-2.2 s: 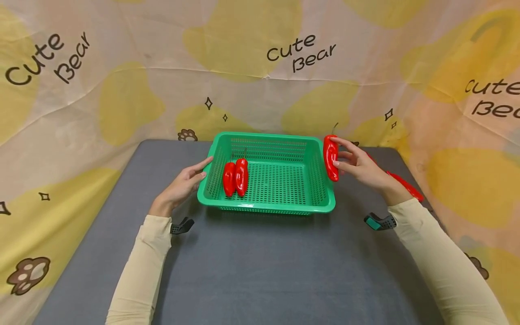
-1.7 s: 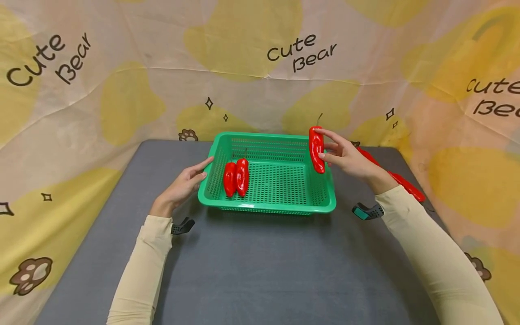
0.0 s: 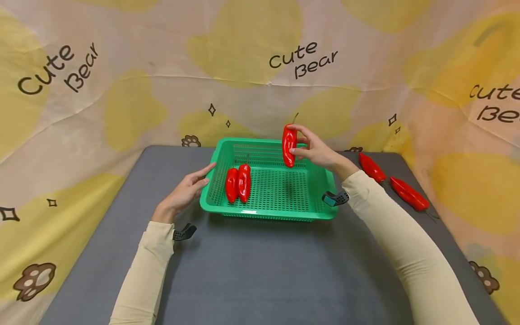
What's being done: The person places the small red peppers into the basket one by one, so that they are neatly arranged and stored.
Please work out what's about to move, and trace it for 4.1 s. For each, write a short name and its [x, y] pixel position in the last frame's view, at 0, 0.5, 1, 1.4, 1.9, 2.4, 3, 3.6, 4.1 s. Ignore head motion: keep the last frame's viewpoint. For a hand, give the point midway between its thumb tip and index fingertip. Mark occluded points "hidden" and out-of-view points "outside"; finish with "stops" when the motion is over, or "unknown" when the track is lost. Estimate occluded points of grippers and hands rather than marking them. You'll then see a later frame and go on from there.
small red pepper: [289, 146] [283, 149] [276, 158] [272, 164] [268, 168] [262, 178] [258, 182] stops
right hand: [286, 138] [279, 141] [271, 149] [267, 157] [263, 160] [258, 172] [253, 177] stops

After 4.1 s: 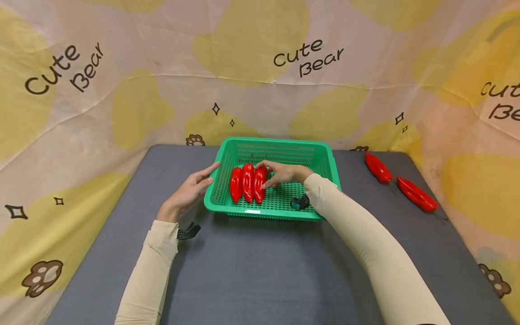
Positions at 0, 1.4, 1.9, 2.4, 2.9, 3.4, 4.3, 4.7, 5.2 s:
right hand: [255, 179] [259, 176] [265, 167] [275, 157] [305, 139] [337, 134] [379, 145] [394, 148] [404, 178]

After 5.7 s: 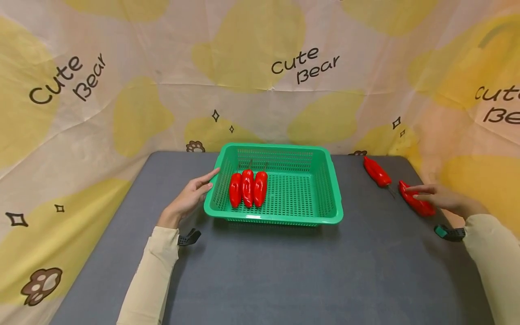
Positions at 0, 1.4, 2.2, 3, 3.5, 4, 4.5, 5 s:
small red pepper: [417, 200] [415, 208] [415, 217] [396, 191] [374, 171] [355, 160] [334, 152] [313, 148]
right hand: [406, 195] [420, 210] [405, 210] [392, 183] [371, 164] [351, 153] [332, 144] [311, 138]

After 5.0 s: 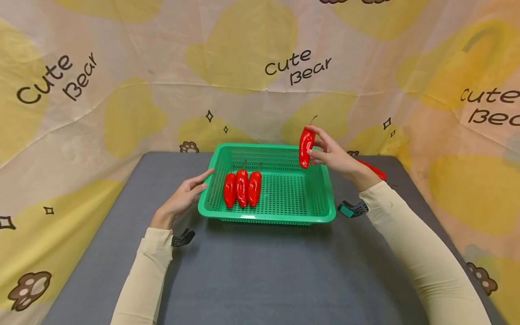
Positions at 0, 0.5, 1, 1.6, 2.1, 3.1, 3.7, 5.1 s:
small red pepper: [306, 148] [296, 151] [285, 153] [279, 159] [274, 166] [269, 182] [266, 190] [266, 188]
right hand: [304, 138] [294, 141] [282, 143] [276, 152] [270, 159] [263, 175] [259, 183] [273, 161]

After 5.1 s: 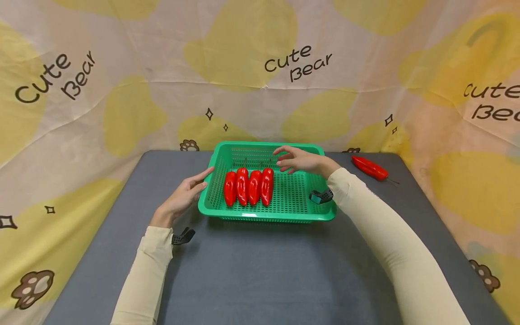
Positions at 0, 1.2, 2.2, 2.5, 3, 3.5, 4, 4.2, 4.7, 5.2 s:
small red pepper: [371, 168] [371, 168] [371, 168] [369, 168] [369, 173] [368, 179] [369, 181] [370, 183] [369, 187] [369, 187]
right hand: [273, 159] [331, 144] [362, 156] [366, 165] [367, 171] [367, 177] [366, 177] [365, 174] [360, 181] [361, 180]

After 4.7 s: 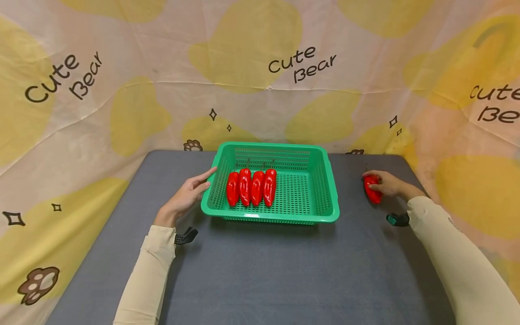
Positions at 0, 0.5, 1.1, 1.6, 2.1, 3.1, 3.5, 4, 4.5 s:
small red pepper: [372, 189] [372, 189] [372, 188] [372, 186] [368, 174] [343, 163] [331, 160] [314, 152] [299, 156]
right hand: [364, 183] [364, 182] [366, 181] [367, 178] [363, 166] [340, 154] [328, 150] [311, 139] [296, 144]

